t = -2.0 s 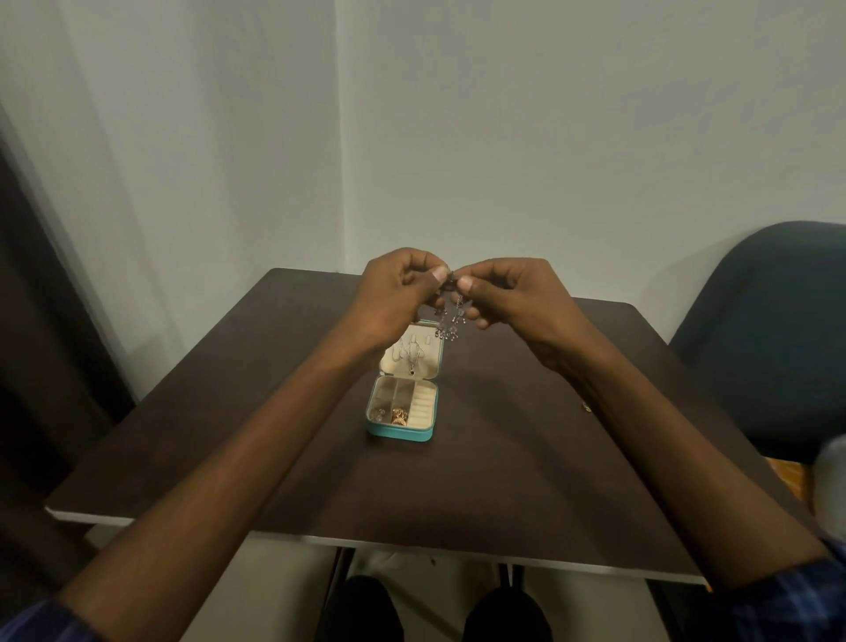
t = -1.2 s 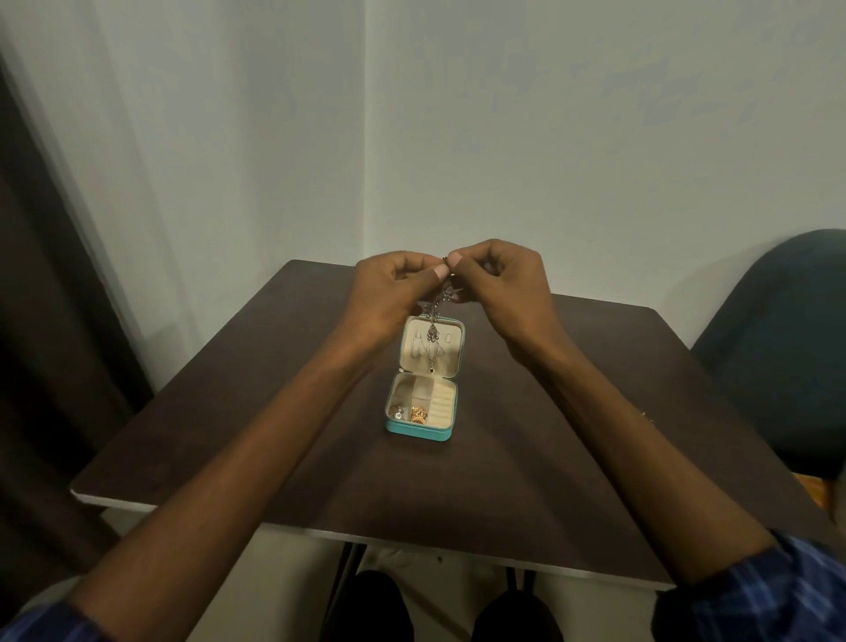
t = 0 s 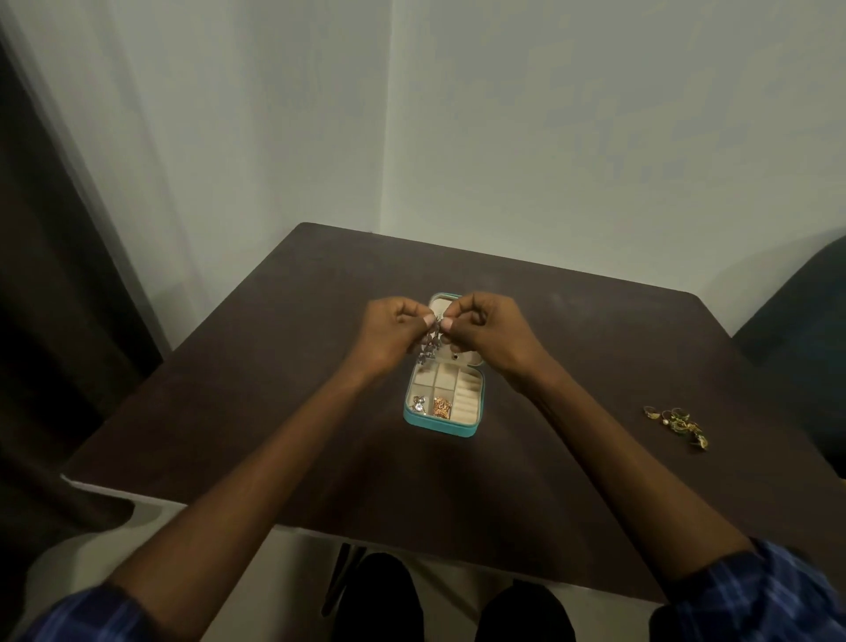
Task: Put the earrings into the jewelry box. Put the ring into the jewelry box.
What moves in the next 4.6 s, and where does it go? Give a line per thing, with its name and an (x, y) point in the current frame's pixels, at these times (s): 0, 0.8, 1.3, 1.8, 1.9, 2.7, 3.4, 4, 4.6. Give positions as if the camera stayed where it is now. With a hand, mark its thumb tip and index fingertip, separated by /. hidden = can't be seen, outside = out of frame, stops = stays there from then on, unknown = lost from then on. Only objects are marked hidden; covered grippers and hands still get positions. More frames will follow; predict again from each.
silver dangling earrings: (431, 347) (427, 371) stops
gold and green earring: (694, 432) (694, 432) (694, 432) (694, 432) (694, 432) (706, 440) (649, 426) (626, 433) (605, 425)
left hand: (429, 316)/(435, 322) (424, 349)/(428, 349) (422, 363)/(423, 366) (536, 355)/(535, 359) (569, 372)/(566, 373) (634, 416)/(632, 420) (654, 422)/(649, 422) (627, 420)/(636, 420) (609, 409)/(617, 404)
right hand: (445, 323)/(445, 323) (436, 357)/(434, 358) (440, 365)/(433, 373) (665, 423)/(673, 430) (706, 432)/(709, 430) (704, 446)/(720, 454) (661, 422)/(656, 419) (646, 426)/(638, 420) (677, 422)/(680, 419)

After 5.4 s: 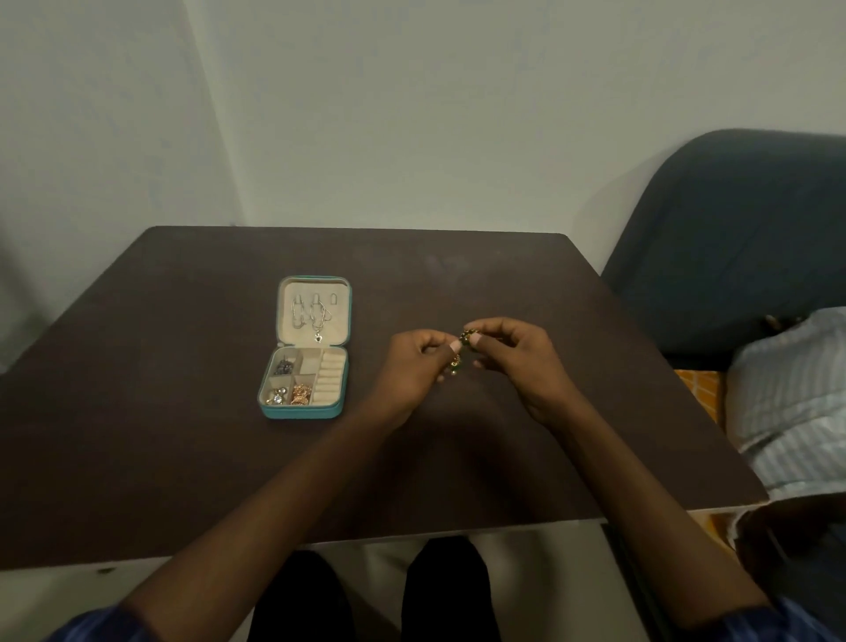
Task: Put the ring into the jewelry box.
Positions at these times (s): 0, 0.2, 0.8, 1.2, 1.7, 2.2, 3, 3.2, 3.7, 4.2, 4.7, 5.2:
gold and green earring: (453, 363) (433, 356) (384, 356) (378, 357) (371, 354) (345, 349) (310, 361) (315, 361) (304, 363) stops
gold and green earring: (467, 339) (444, 335) (400, 329) (394, 327) (391, 333) (359, 336) (327, 355) (321, 354) (309, 357) stops
left hand: (455, 343)/(461, 345) (436, 336)/(445, 337) (392, 334)/(400, 334) (385, 335)/(395, 331) (377, 335)/(384, 337) (347, 331)/(354, 321) (309, 352)/(312, 350) (303, 351)/(310, 354) (297, 348)/(304, 358) (304, 334)/(304, 345) (430, 331)/(431, 330) (505, 353)/(505, 351)
right hand: (473, 338)/(465, 330) (452, 338)/(444, 333) (404, 333)/(396, 322) (398, 331)/(393, 311) (393, 339)/(393, 331) (363, 336)/(363, 335) (332, 344)/(325, 337) (320, 352)/(317, 341) (313, 351)/(309, 349) (329, 347)/(328, 344) (497, 352)/(494, 351) (533, 351)/(530, 334)

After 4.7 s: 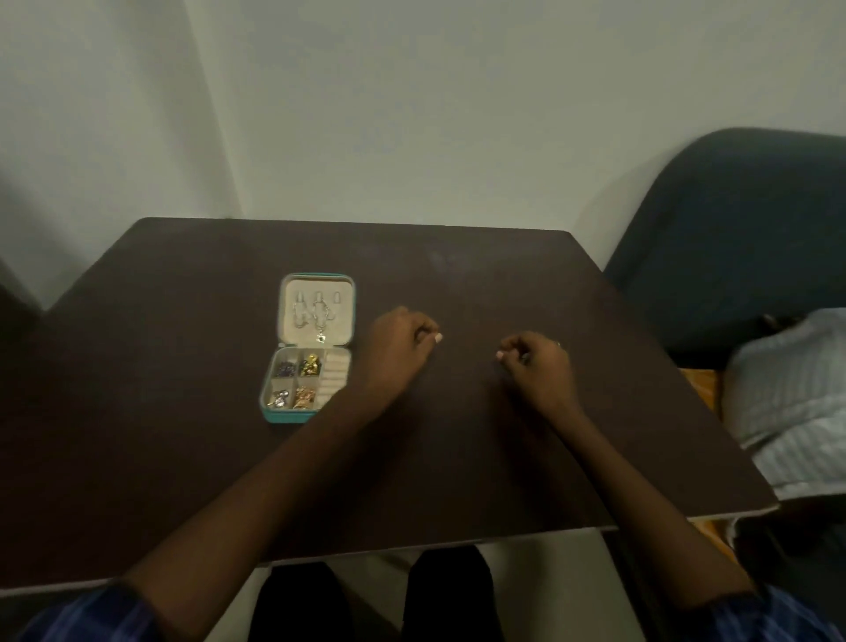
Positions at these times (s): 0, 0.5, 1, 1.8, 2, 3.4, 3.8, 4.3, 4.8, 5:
gold ring: (518, 352) (519, 351) (514, 355) (351, 366) (330, 386) (329, 402) stops
gold ring: (559, 361) (559, 361) (559, 361) (559, 361) (559, 361) hidden hidden hidden hidden (432, 402)
left hand: (436, 332)/(436, 331) (510, 354)/(510, 351) (513, 354)/(510, 361) (348, 358)/(348, 374) (326, 377)/(329, 383) (498, 377)/(492, 374) (485, 375)/(479, 373) (442, 373)/(436, 375) (402, 373)/(411, 368) (415, 396)/(424, 387)
right hand: (503, 353)/(500, 352) (539, 352)/(535, 334) (524, 354)/(527, 358) (357, 365)/(348, 359) (337, 381)/(330, 375) (522, 350)/(542, 319) (485, 355)/(505, 329) (408, 401)/(414, 356) (424, 391)/(427, 366) (433, 408)/(442, 405)

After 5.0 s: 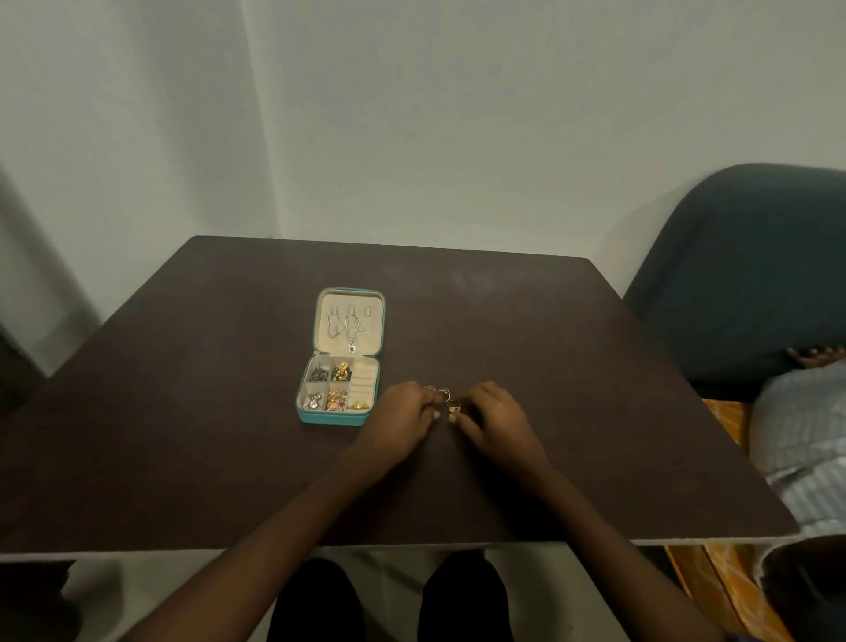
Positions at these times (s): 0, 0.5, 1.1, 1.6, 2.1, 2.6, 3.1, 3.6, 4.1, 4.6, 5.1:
gold ring: (455, 410) (434, 396) (353, 387) (355, 384) (358, 387) stops
gold ring: hidden hidden hidden hidden hidden hidden hidden (439, 391) (391, 379) (356, 364) (355, 369)
left hand: (439, 403)/(447, 397) (429, 390)/(437, 389) (346, 378)/(347, 386) (350, 378)/(354, 376) (352, 383)/(358, 379) (358, 382)/(359, 376) (357, 380)/(369, 360) (357, 378)/(368, 358) (392, 379)/(390, 383) (354, 365)/(362, 375) (345, 371)/(352, 363)
right hand: (455, 417)/(464, 415) (441, 392)/(437, 396) (349, 379)/(355, 382) (359, 374)/(365, 374) (362, 376)/(367, 387) (361, 378)/(368, 374) (432, 381)/(442, 398) (442, 393)/(443, 390) (394, 379)/(394, 377) (365, 366)/(360, 354) (368, 371)/(363, 368)

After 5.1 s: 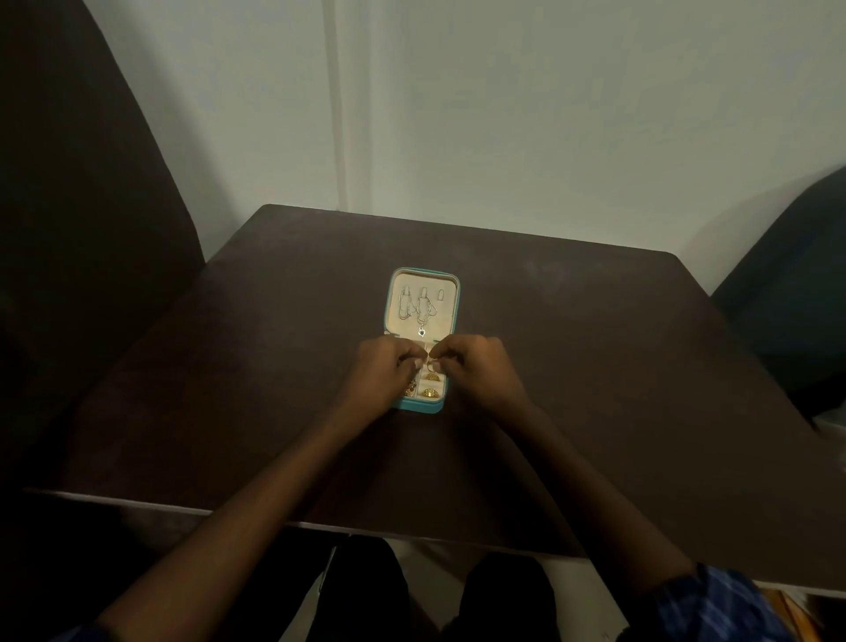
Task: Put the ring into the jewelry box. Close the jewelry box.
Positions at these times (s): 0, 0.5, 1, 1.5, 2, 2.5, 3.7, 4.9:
gold ring: hidden hidden hidden (503, 390) (500, 373) (444, 335) (433, 352) hidden
left hand: (417, 357)/(423, 348) (418, 357)/(426, 349) (421, 358)/(430, 356) (474, 362)/(473, 369) (489, 368)/(492, 364) (438, 336)/(442, 333) (385, 311)/(378, 293) (376, 353)/(401, 335)
right hand: (439, 359)/(433, 355) (439, 352)/(436, 348) (441, 359)/(432, 354) (503, 376)/(503, 379) (507, 366)/(511, 378) (452, 340)/(444, 326) (462, 329)/(456, 316) (414, 398)/(425, 339)

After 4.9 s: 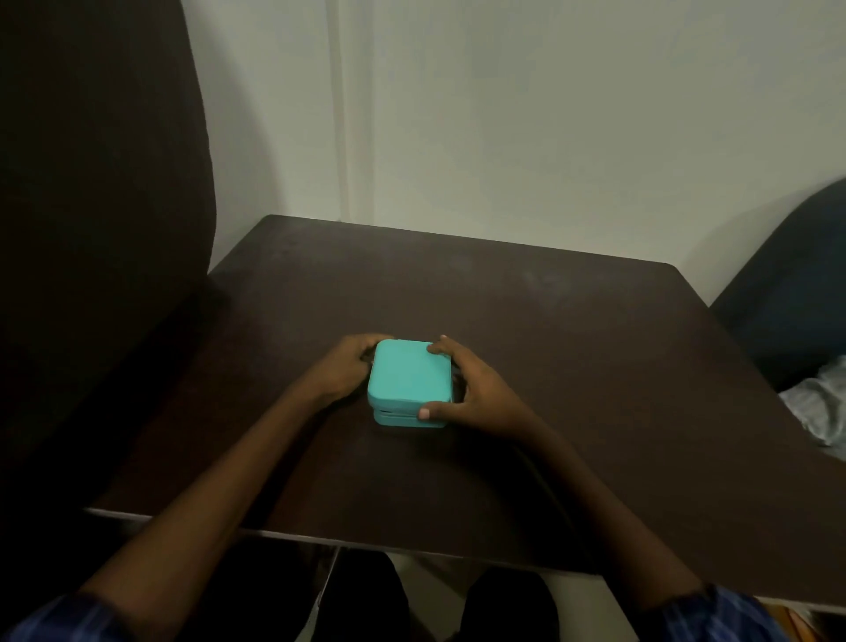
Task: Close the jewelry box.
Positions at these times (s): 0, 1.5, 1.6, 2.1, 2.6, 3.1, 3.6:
turquoise jewelry box: (411, 384) (422, 385) (421, 386) (419, 383) (421, 383) (397, 341) (401, 273)
left hand: (378, 363)/(403, 345) (449, 373)/(425, 335) (446, 374)/(422, 334) (446, 377)/(421, 334) (428, 378)/(432, 353) (392, 360)/(384, 318) (383, 296)/(390, 263)
right hand: (416, 409)/(428, 350) (435, 423)/(454, 428) (438, 426)/(448, 429) (450, 341)/(453, 342) (410, 424)/(442, 386) (417, 363)/(415, 328) (413, 301)/(414, 267)

